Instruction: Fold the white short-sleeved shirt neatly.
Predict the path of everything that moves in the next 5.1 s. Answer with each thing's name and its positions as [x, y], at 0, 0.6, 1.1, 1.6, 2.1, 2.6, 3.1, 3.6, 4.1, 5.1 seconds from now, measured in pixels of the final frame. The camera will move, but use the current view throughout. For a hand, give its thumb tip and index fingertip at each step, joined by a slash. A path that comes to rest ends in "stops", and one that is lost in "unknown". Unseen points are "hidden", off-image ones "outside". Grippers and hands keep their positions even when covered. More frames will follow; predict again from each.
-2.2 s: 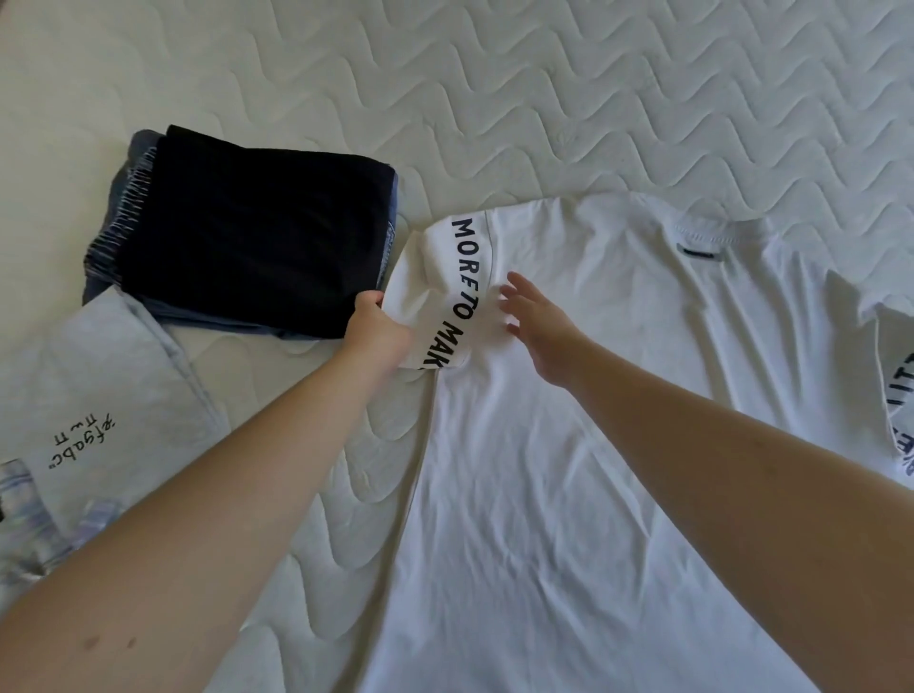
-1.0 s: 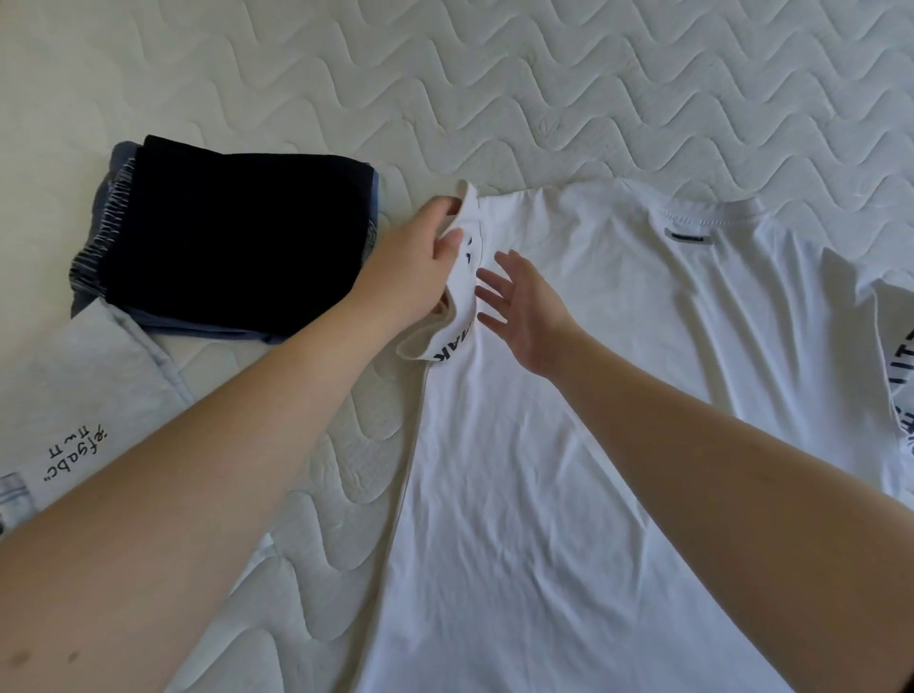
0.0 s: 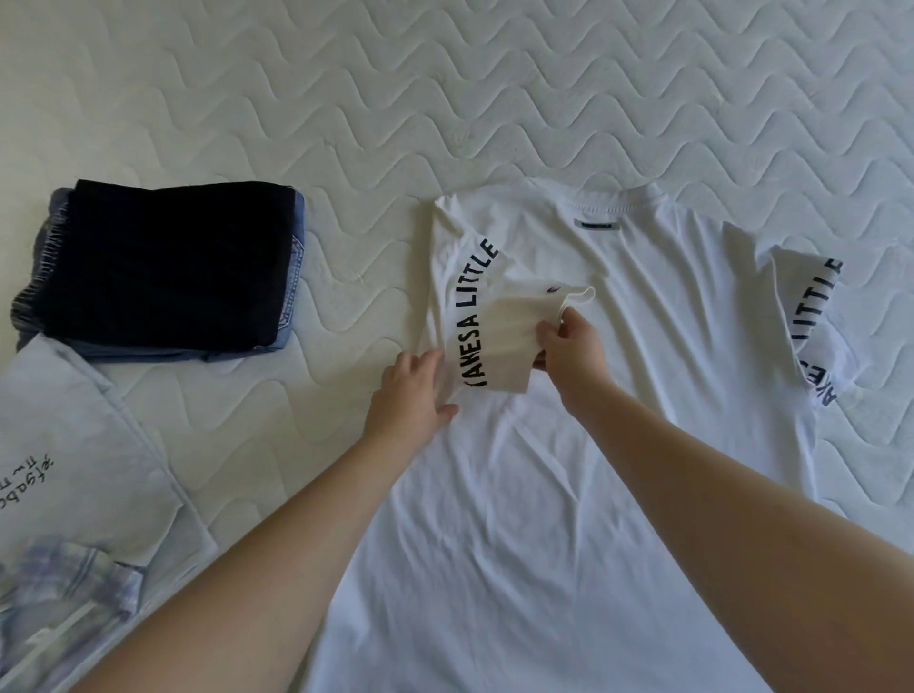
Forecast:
white T-shirt with black sleeve lettering: [593, 457] [612, 459] [625, 448] [628, 441] [635, 453] [632, 436] [634, 439] [638, 436] [639, 439] [647, 458]
left hand: [455, 405]/[438, 355] [486, 353]/[485, 355] [464, 227]/[481, 205] [470, 200]/[438, 193] [461, 209]/[454, 206] [467, 193]/[456, 183] [461, 203]/[451, 205] [456, 213]/[436, 193] [424, 496]/[406, 517] outside/[421, 662]
right hand: [548, 335]/[531, 321] [594, 349]/[594, 325] [581, 349]/[578, 336] [585, 342]/[582, 336] [466, 393]/[473, 437] [493, 445]/[484, 460] [455, 438]/[451, 455] [470, 451]/[466, 463] [462, 454]/[443, 457] [479, 677]/[477, 670]

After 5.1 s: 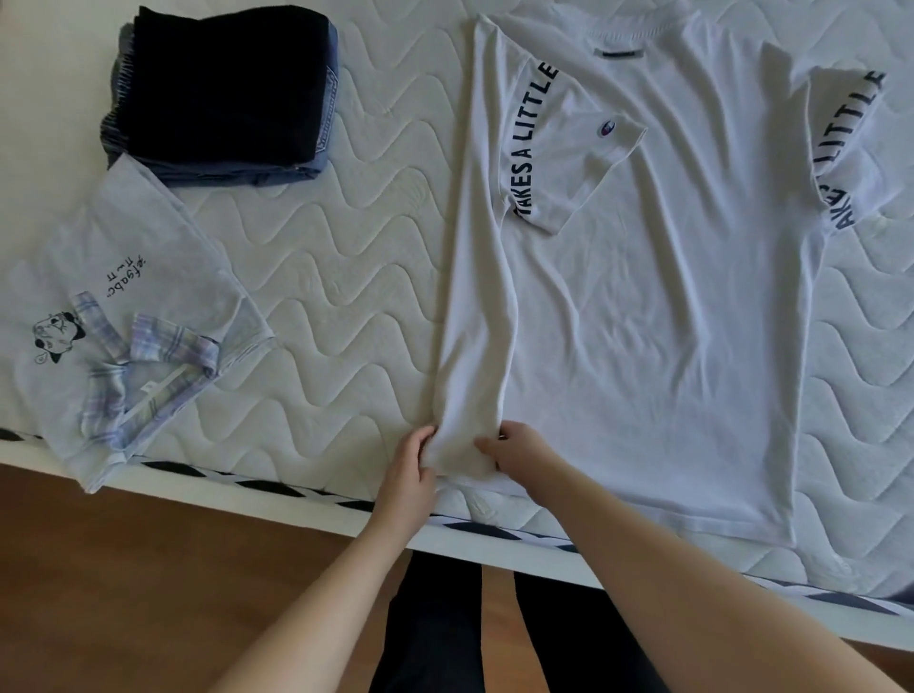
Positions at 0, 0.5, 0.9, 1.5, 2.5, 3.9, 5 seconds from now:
white T-shirt with black sleeve lettering: [643, 264] [631, 273] [619, 293] [626, 299] [623, 299] [635, 263] [637, 263]
left hand: [428, 466]/[433, 427] [426, 463]/[425, 426] [431, 470]/[426, 432] [411, 479]/[411, 500] [425, 460]/[408, 479] [500, 253]/[483, 206] [491, 26]/[485, 44]
right hand: [479, 438]/[478, 440] [474, 444]/[476, 436] [461, 453]/[451, 444] [475, 457]/[481, 492] [480, 461]/[492, 489] [569, 218]/[573, 222] [632, 113]/[626, 110]

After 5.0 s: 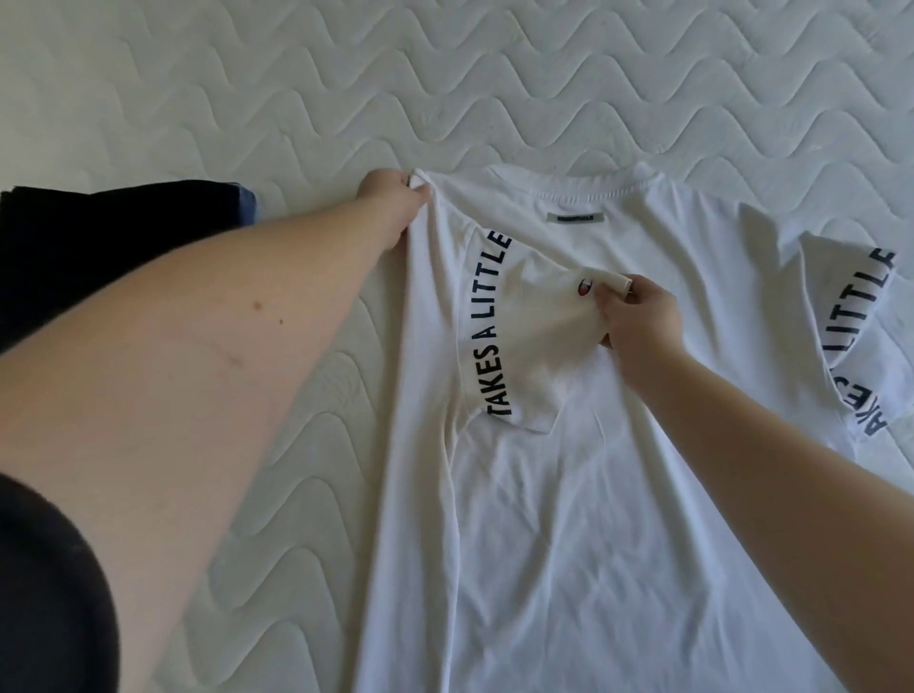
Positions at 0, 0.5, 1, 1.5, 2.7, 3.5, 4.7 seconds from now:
white T-shirt with black sleeve lettering: [621, 472] [623, 463] [625, 458] [628, 467] [604, 552] [624, 511] [630, 537]
left hand: [428, 188]/[424, 203] [427, 166]/[431, 168] [441, 200]/[429, 220] [426, 427]/[421, 429] outside outside outside
right hand: [597, 293]/[590, 291] [592, 300]/[591, 292] [607, 324]/[644, 285] [477, 506]/[471, 483] outside outside outside

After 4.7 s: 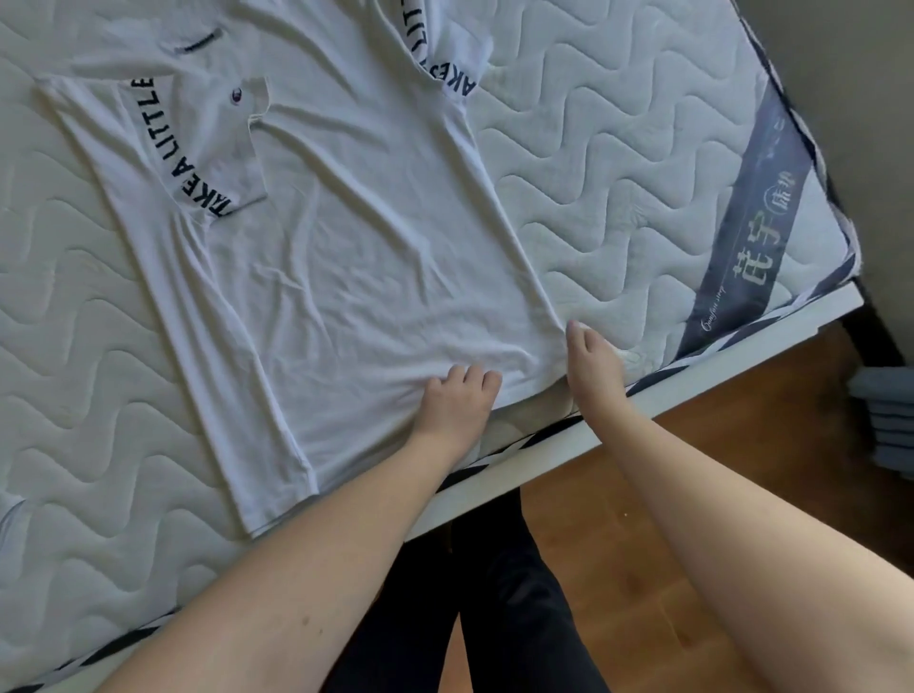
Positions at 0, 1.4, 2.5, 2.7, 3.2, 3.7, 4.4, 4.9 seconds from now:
white T-shirt with black sleeve lettering: [328, 236] [353, 217] [348, 191] [349, 190] [355, 185] [362, 198] [366, 196] [369, 178]
left hand: [456, 430]/[474, 405] [445, 46]/[441, 34] [520, 10]/[522, 23] [540, 56]/[510, 31] [529, 49]/[528, 65] [512, 10]/[484, 12] outside outside
right hand: [568, 328]/[559, 343] [496, 231]/[503, 221] [500, 238]/[504, 221] [500, 237]/[504, 222] [498, 235]/[502, 223] [493, 65]/[508, 52] [512, 83]/[526, 89] [468, 50]/[470, 49]

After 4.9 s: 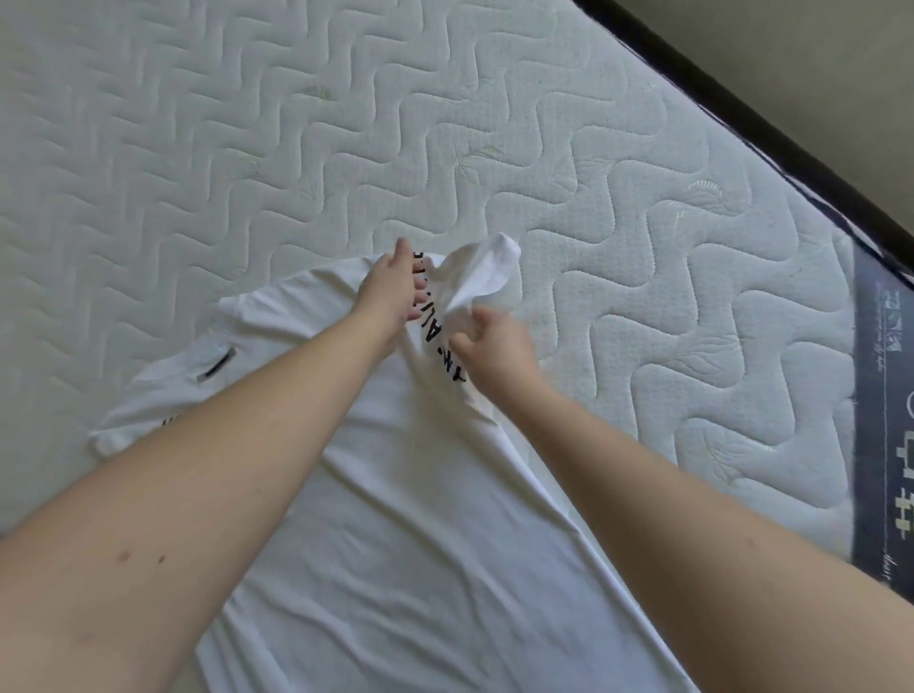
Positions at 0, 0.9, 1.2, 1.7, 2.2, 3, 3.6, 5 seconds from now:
white T-shirt with black sleeve lettering: [378, 522] [351, 567] [342, 567] [341, 557] [337, 546] [340, 552] [342, 558] [325, 565]
left hand: [400, 239]/[427, 271] [346, 380]/[291, 334] [228, 390]/[238, 372] [331, 287]/[305, 298] [316, 278]/[319, 273] [300, 360]/[297, 348] [260, 408]/[259, 397] [176, 471]/[206, 451]
right hand: [462, 340]/[463, 343] [460, 535]/[446, 494] [428, 508]/[418, 479] [419, 490]/[406, 466] [428, 492]/[419, 485] [432, 500]/[427, 504] [439, 498]/[441, 494] [354, 536]/[326, 531]

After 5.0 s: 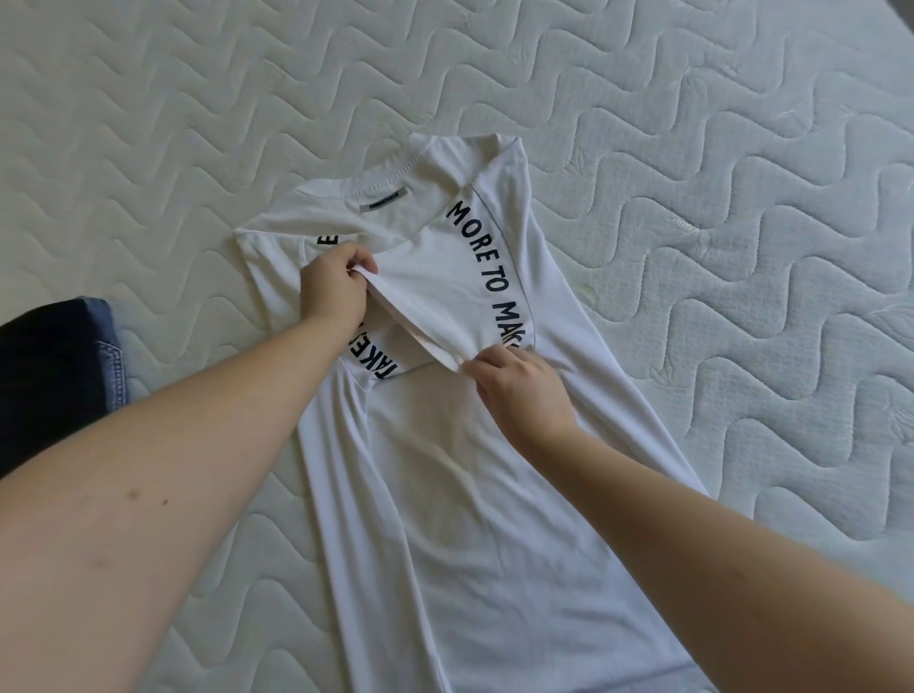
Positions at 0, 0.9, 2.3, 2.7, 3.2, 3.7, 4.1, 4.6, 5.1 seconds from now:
white T-shirt with black sleeve lettering: [464, 414] [470, 428] [469, 449] [464, 432] [460, 442] [459, 445] [452, 438] [445, 430] [443, 433]
left hand: [341, 279]/[373, 271] [563, 399]/[580, 393] [557, 381]/[555, 391] [553, 392]/[551, 398] [523, 402]/[520, 396] [584, 497]/[582, 493] [624, 600]/[621, 600] [627, 668]/[620, 668] [614, 673]/outside
right hand: [501, 395]/[476, 381] [687, 506]/[677, 432] outside/[657, 660] outside/[735, 643] [741, 685]/[739, 674] [713, 690]/[691, 617] [713, 690]/[712, 618] outside/[723, 668] outside/[717, 653]

